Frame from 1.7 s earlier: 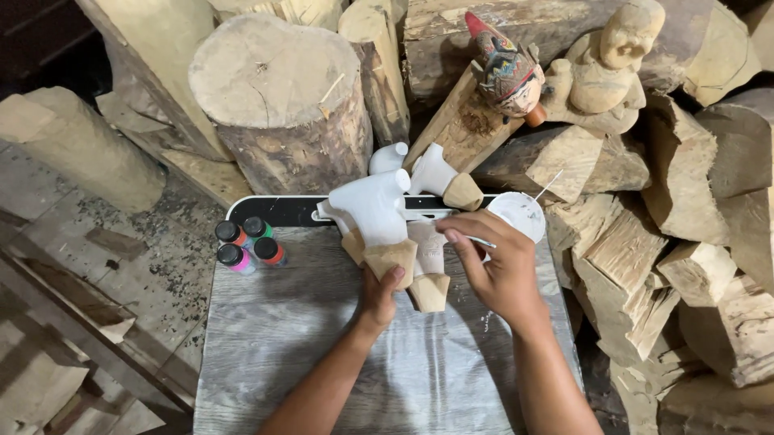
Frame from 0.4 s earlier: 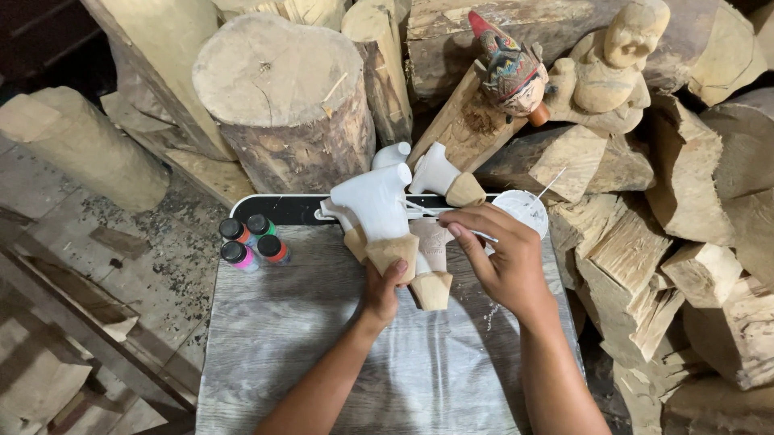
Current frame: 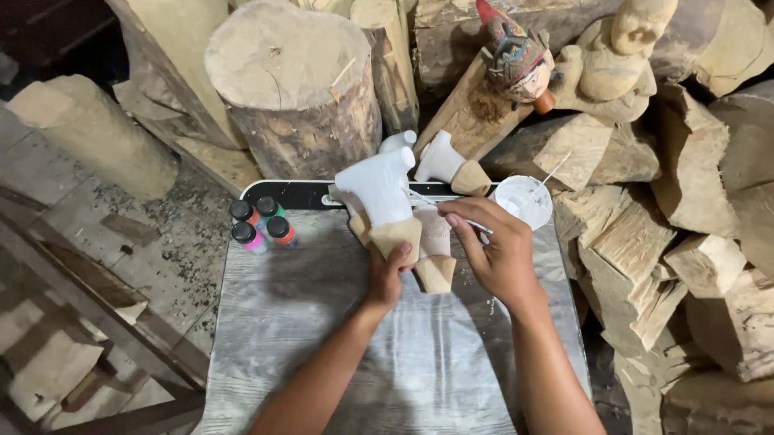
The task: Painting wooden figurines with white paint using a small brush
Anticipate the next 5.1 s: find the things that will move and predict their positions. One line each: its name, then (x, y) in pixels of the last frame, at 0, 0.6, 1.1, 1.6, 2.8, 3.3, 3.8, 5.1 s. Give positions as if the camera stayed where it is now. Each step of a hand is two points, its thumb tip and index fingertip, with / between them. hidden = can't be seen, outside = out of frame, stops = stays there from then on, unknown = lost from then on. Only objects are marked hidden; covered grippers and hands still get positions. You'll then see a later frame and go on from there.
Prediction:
white-painted wooden torso figurine: (383, 203) (389, 226) (385, 231) (382, 233) (383, 219) (384, 214) (377, 213) (386, 213)
small white paintbrush: (450, 213) (457, 236) (463, 242) (467, 244) (472, 233) (466, 225) (479, 223) (570, 200)
left hand: (407, 242)/(400, 234) (413, 264)/(414, 271) (405, 272)/(404, 277) (403, 276)/(403, 278) (404, 261)/(406, 266) (405, 252)/(405, 258) (399, 249)/(404, 257) (395, 251)/(396, 238)
right hand: (451, 213)/(439, 207) (459, 236)/(444, 228) (470, 242)/(453, 237) (475, 246)/(456, 240) (479, 235)/(463, 230) (472, 224)/(455, 221) (487, 225)/(472, 221) (565, 189)/(555, 203)

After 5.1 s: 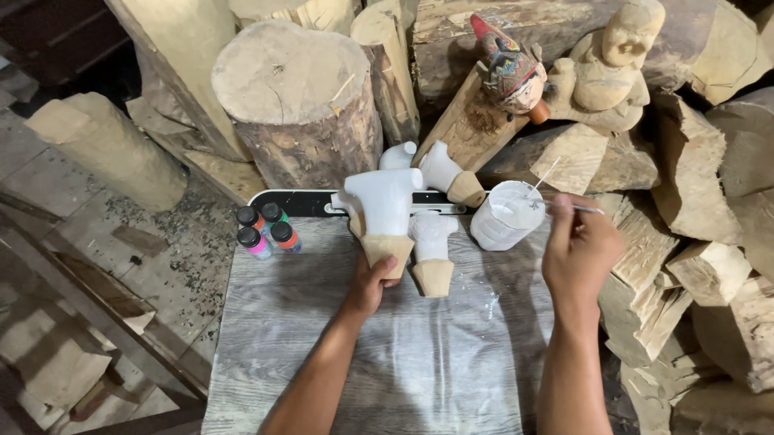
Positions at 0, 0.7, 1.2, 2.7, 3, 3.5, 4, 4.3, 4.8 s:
small white paintbrush: (564, 205) (459, 241) (460, 225) (453, 234) (448, 234) (449, 246) (455, 230) (452, 238) (453, 241)
left hand: (394, 257)/(396, 245) (386, 256)/(399, 253) (380, 254)/(397, 256) (387, 254)/(402, 249) (395, 259)/(402, 246) (410, 265)/(404, 257) (408, 265)/(403, 260) (403, 268)/(404, 271) (416, 271)/(406, 240)
right hand: (558, 195)/(549, 208) (463, 237)/(446, 237) (463, 230)/(452, 219) (459, 236)/(445, 227) (459, 238)/(442, 230) (458, 243)/(439, 242) (462, 240)/(449, 230) (456, 242)/(443, 232) (462, 245)/(445, 238)

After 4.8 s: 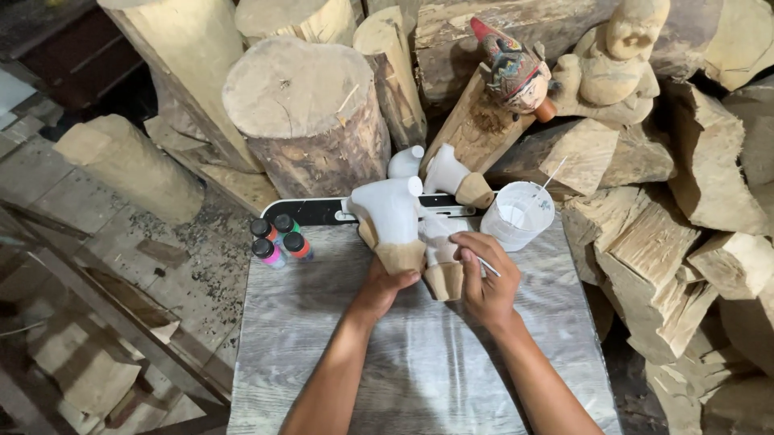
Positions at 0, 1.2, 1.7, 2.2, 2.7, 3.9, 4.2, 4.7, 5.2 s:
white-painted wooden torso figurine: (395, 225) (409, 223) (409, 221) (413, 223) (412, 222) (405, 221) (410, 223) stops
small white paintbrush: (462, 243) (461, 237) (456, 235) (451, 238) (447, 242) (526, 246) (472, 257) (469, 251) (454, 234)
left hand: (428, 273)/(416, 243) (427, 270)/(423, 258) (427, 266)/(422, 255) (436, 268)/(426, 253) (435, 267)/(426, 253) (411, 271)/(416, 259) (415, 274)/(420, 262) (418, 273)/(416, 268) (419, 271)/(412, 258)
right hand: (471, 247)/(454, 240) (468, 244)/(452, 232) (461, 245)/(451, 229) (456, 244)/(447, 230) (449, 248)/(440, 235) (521, 252)/(514, 244) (471, 253)/(454, 247) (476, 247)/(458, 246) (468, 244)/(455, 233)

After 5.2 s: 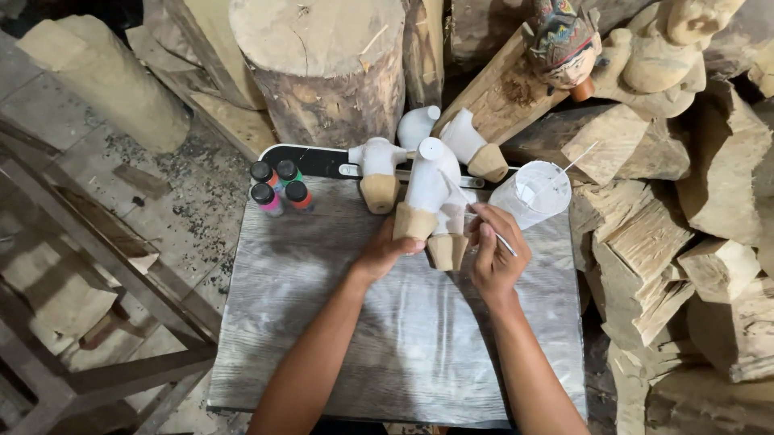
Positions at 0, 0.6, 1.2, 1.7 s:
small white paintbrush: (476, 211) (489, 222) (592, 199) (576, 196)
right hand: (490, 224)/(476, 210) (497, 221)/(477, 211) (590, 191)/(584, 197) (556, 189)/(549, 192)

